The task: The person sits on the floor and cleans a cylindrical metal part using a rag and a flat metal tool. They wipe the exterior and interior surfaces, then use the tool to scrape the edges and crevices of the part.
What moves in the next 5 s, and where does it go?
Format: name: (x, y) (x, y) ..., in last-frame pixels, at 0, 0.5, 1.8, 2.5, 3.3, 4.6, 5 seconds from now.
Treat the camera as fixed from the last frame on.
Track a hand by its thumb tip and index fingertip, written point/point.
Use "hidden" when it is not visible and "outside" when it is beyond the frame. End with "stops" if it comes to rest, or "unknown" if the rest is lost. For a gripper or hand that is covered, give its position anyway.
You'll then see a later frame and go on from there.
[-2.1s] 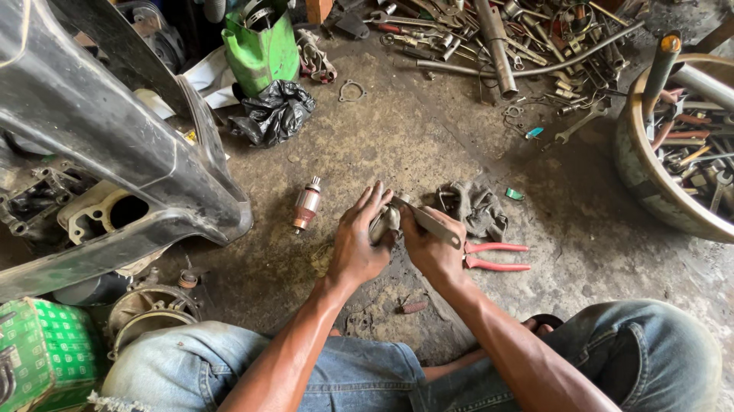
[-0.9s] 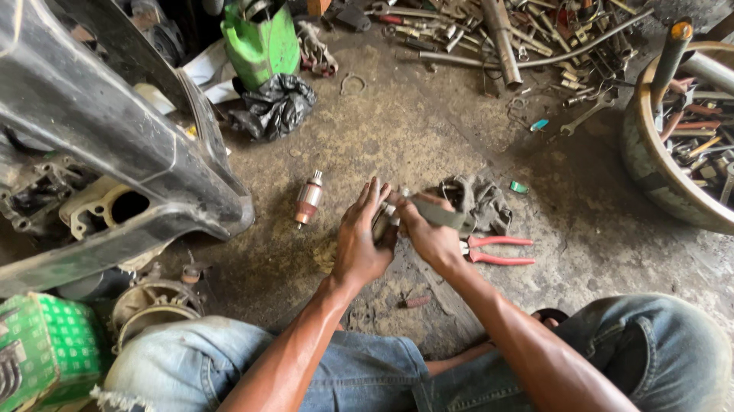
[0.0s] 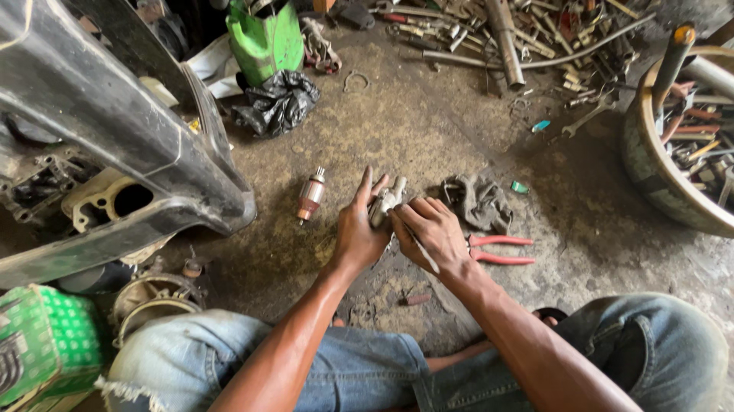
cylindrical silver metal housing: (385, 206) (384, 203) (382, 206) (374, 216) (377, 210) (377, 215) (383, 207)
flat metal scraper blade: (419, 246) (426, 220) (413, 229) (443, 229) stops
dirty beige rag: hidden hidden hidden hidden (403, 196) (386, 199) (416, 179)
left hand: (386, 216)/(364, 165) (385, 218)/(365, 168) (385, 220)/(362, 171) (381, 216)/(363, 167) (392, 223)/(380, 177) (385, 226)/(378, 178) (385, 231)/(372, 171)
right hand: (394, 216)/(399, 218) (403, 205)/(402, 210) (395, 209)/(400, 214) (437, 251)/(444, 250) (412, 214)/(406, 207) (377, 212)/(383, 202) (411, 191)/(415, 169)

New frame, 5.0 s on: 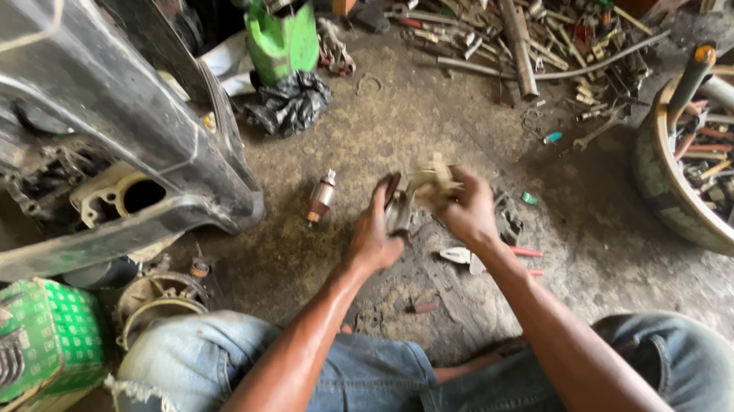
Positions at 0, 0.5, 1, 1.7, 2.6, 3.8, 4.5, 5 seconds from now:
cylindrical silver metal housing: (398, 212) (404, 222) (401, 217) (399, 219) (401, 214) (395, 231) stops
dirty beige rag: (432, 185) (405, 189) (412, 168) (403, 181) (431, 224) (425, 193) (422, 208) (414, 225)
left hand: (399, 235)/(389, 175) (399, 231)/(388, 168) (400, 231)/(385, 166) (401, 232)/(389, 168) (399, 234)/(399, 171) (405, 253)/(404, 187) (413, 254)/(399, 201) (409, 247)/(394, 197)
right hand: (427, 197)/(432, 175) (403, 200)/(409, 190) (409, 177)/(411, 171) (406, 199)/(405, 184) (436, 218)/(423, 205) (440, 179)/(428, 189) (430, 195)/(421, 165) (412, 226)/(415, 206)

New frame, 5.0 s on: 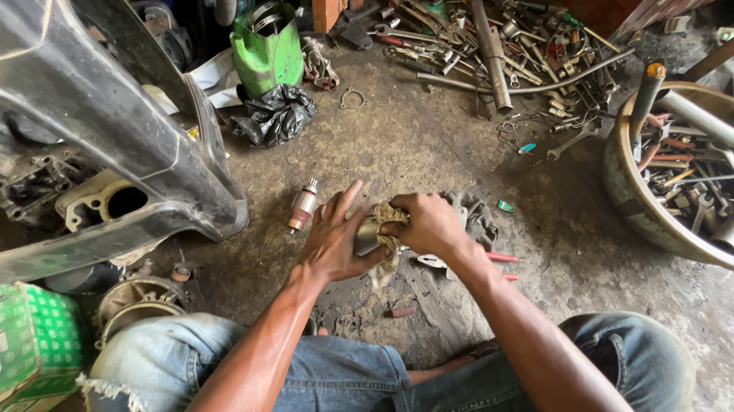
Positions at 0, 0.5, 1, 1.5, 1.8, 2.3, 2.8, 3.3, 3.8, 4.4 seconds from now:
cylindrical silver metal housing: (368, 235) (363, 237) (351, 242) (352, 244) (369, 249) (382, 249) (388, 234) (380, 236) (379, 240) (388, 240)
dirty beige rag: (389, 232) (389, 256) (385, 213) (397, 264) (380, 237) (387, 222) (402, 211) (387, 206) (390, 212) (397, 209)
left hand: (385, 254)/(370, 205) (390, 261)/(382, 196) (349, 195)/(356, 192) (340, 191)/(342, 191) (346, 191)/(354, 185) (364, 199)/(369, 208) (405, 259)/(365, 200) (377, 238)/(366, 192) (365, 248)/(369, 196) (398, 260)/(380, 201)
right hand: (387, 232)/(390, 214) (382, 246)/(384, 245) (384, 205)/(389, 192) (403, 266)/(390, 268) (385, 238)/(382, 231) (383, 225)/(381, 218) (399, 219)/(394, 213) (412, 219)/(399, 184) (396, 226)/(383, 220) (402, 210)/(396, 205)

